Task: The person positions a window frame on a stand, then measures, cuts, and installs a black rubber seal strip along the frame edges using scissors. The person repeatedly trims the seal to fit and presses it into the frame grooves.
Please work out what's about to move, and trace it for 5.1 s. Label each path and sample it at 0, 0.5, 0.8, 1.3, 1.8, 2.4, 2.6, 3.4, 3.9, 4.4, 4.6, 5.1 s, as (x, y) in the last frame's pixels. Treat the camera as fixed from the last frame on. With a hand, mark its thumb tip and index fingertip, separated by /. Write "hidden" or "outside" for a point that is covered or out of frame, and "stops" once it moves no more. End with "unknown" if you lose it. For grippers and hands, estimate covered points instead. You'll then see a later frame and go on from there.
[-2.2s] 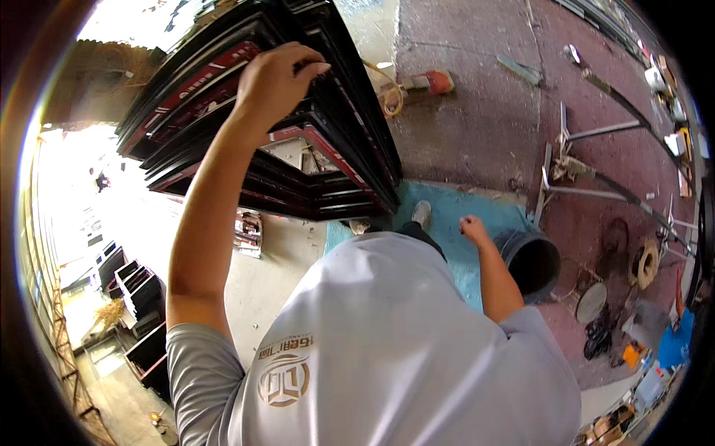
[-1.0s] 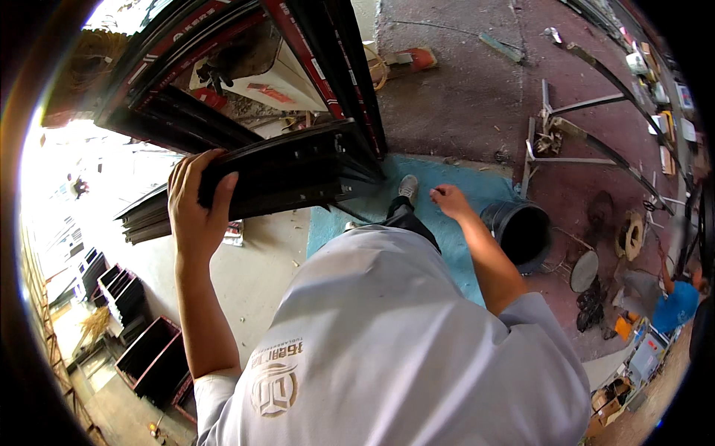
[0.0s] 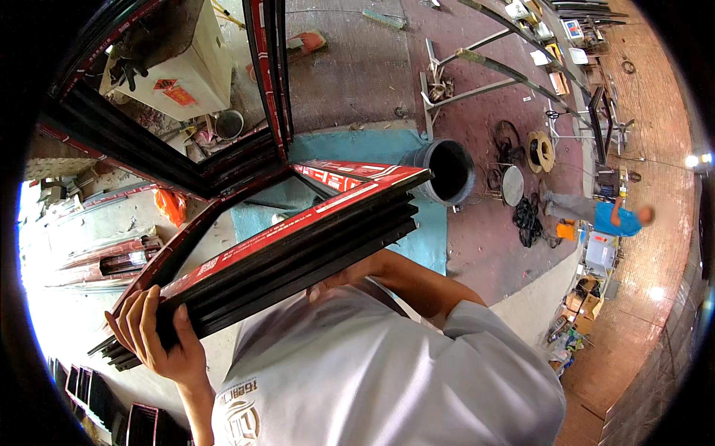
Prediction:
black window frame with red protective tape: (290, 248) (217, 292) (206, 281) (176, 274) (256, 191) (459, 199) (465, 186) (481, 192) (458, 277) (493, 302) (507, 298) (558, 292)
left hand: (170, 304)/(153, 286) (175, 326)/(155, 317) (125, 356)/(108, 375) (117, 356)/(84, 313) (227, 304)/(103, 275) (365, 266)/(354, 192) (347, 250)/(341, 206) (362, 206)/(367, 204) (380, 314)/(369, 309) unknown
right hand: (315, 299)/(290, 270) (307, 319)/(255, 269) (330, 256)/(312, 230) (341, 215)/(284, 200) (430, 154)/(401, 121) (471, 262)/(452, 199) (492, 249)/(464, 208) (542, 245)/(521, 219) (440, 351)/(435, 321) (472, 334)/(464, 313) (476, 339)/(472, 308) (553, 317)/(550, 300)

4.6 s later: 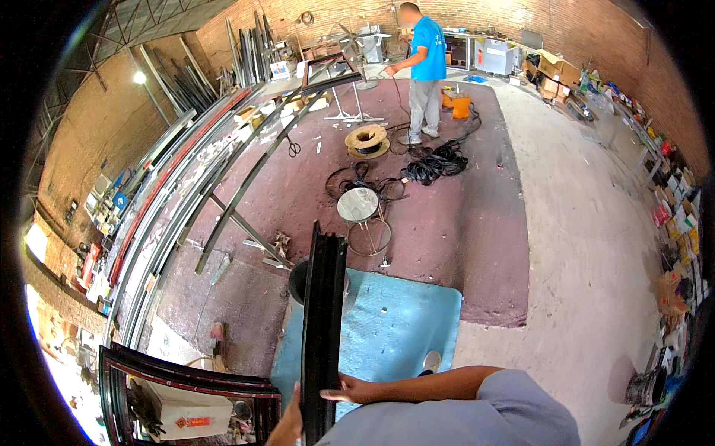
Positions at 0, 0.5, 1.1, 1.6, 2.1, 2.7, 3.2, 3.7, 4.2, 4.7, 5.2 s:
black window frame with red protective tape: (323, 323) (359, 225) (360, 191) (353, 162) (312, 128) (292, 124) (293, 134) (269, 144) (259, 144) (252, 156) (253, 151)
right hand: (317, 391)/(315, 368) (353, 259)/(347, 254) (404, 275)/(407, 284) (374, 218)/(374, 232) (358, 190)/(346, 191) (355, 175)/(347, 176) (357, 171)/(348, 173) (338, 165)/(328, 169) (306, 146)/(299, 153) (293, 135)/(288, 148) (295, 135)/(295, 150)

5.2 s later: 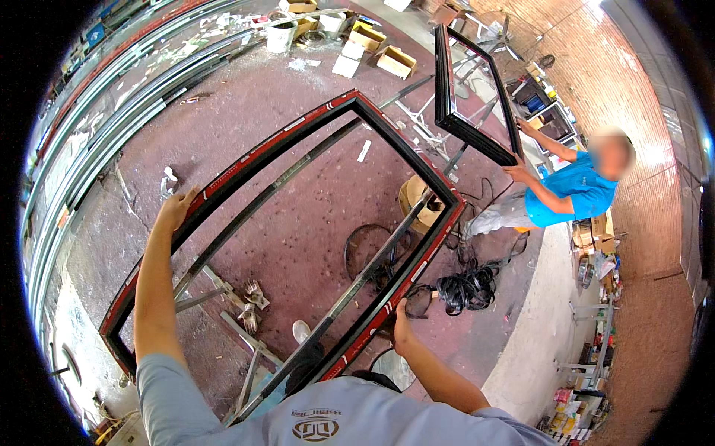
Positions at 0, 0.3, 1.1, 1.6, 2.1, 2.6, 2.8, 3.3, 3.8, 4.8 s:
black window frame with red protective tape: (288, 245) (297, 247) (348, 252) (312, 257) (336, 254) (345, 246) (345, 241) stops
left hand: (195, 188)/(190, 203) (202, 201)/(188, 185) (342, 359)/(322, 348) (310, 389)/(286, 386) (310, 386)/(281, 386) (323, 370)/(300, 377) (323, 370)/(299, 378) (319, 373)/(294, 379) stops
right hand: (404, 300)/(380, 308) (399, 295)/(393, 297) (435, 249)/(443, 234) (447, 212)/(447, 210) (459, 201)/(456, 201) stops

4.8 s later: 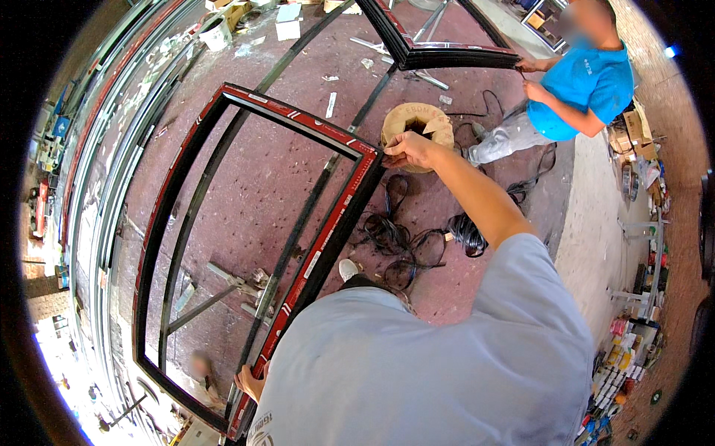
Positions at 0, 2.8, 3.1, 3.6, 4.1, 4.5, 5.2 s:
black window frame with red protective tape: (246, 245) (241, 251) (215, 309) (205, 344) (204, 381) (203, 384) (203, 387)
left hand: (269, 364)/(251, 368) (271, 359)/(256, 366) (272, 360)/(245, 359) (247, 426)/(241, 430) (239, 431)/(239, 427) stops
right hand: (387, 150)/(387, 150) (389, 129)/(386, 133) (335, 200)/(337, 194) (260, 347)/(258, 342) (248, 376)/(248, 366) (245, 385)/(245, 372) (242, 400)/(239, 388)

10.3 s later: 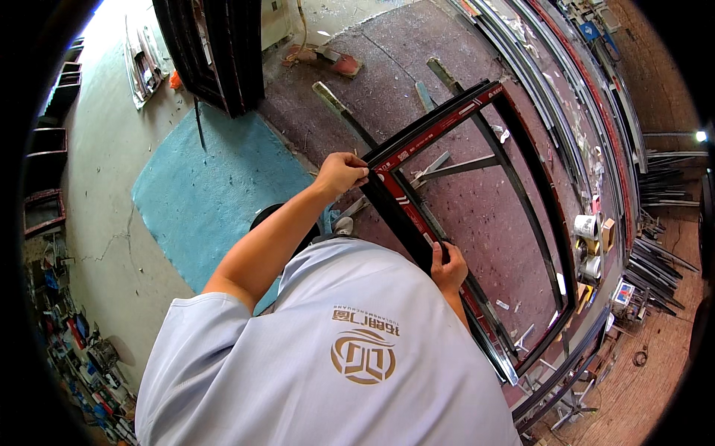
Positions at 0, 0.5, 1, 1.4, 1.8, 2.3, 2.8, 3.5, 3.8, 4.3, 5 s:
black window frame with red protective tape: (477, 221) (476, 220) (479, 218) (484, 218) (485, 219) (484, 221) (492, 221) (493, 222) (492, 221) (491, 221) (509, 264)
left hand: (368, 168)/(366, 169) (365, 165)/(366, 167) (361, 166)/(363, 167) (367, 171)/(369, 168) (365, 167)/(366, 167) (361, 166)/(366, 165) (372, 165)/(366, 167) (371, 165)/(363, 167) (371, 165)/(363, 167) (367, 166)/(361, 168) (336, 229)/(327, 229)
right hand: (437, 244)/(445, 244) (438, 243)/(445, 243) (437, 244)/(445, 245) (437, 244)/(444, 244) (436, 244)/(444, 244) (437, 244)/(444, 244) (437, 244)/(444, 244) (436, 244)/(444, 244) (437, 244)/(444, 244) (435, 245)/(443, 244) (447, 312)/(468, 307)

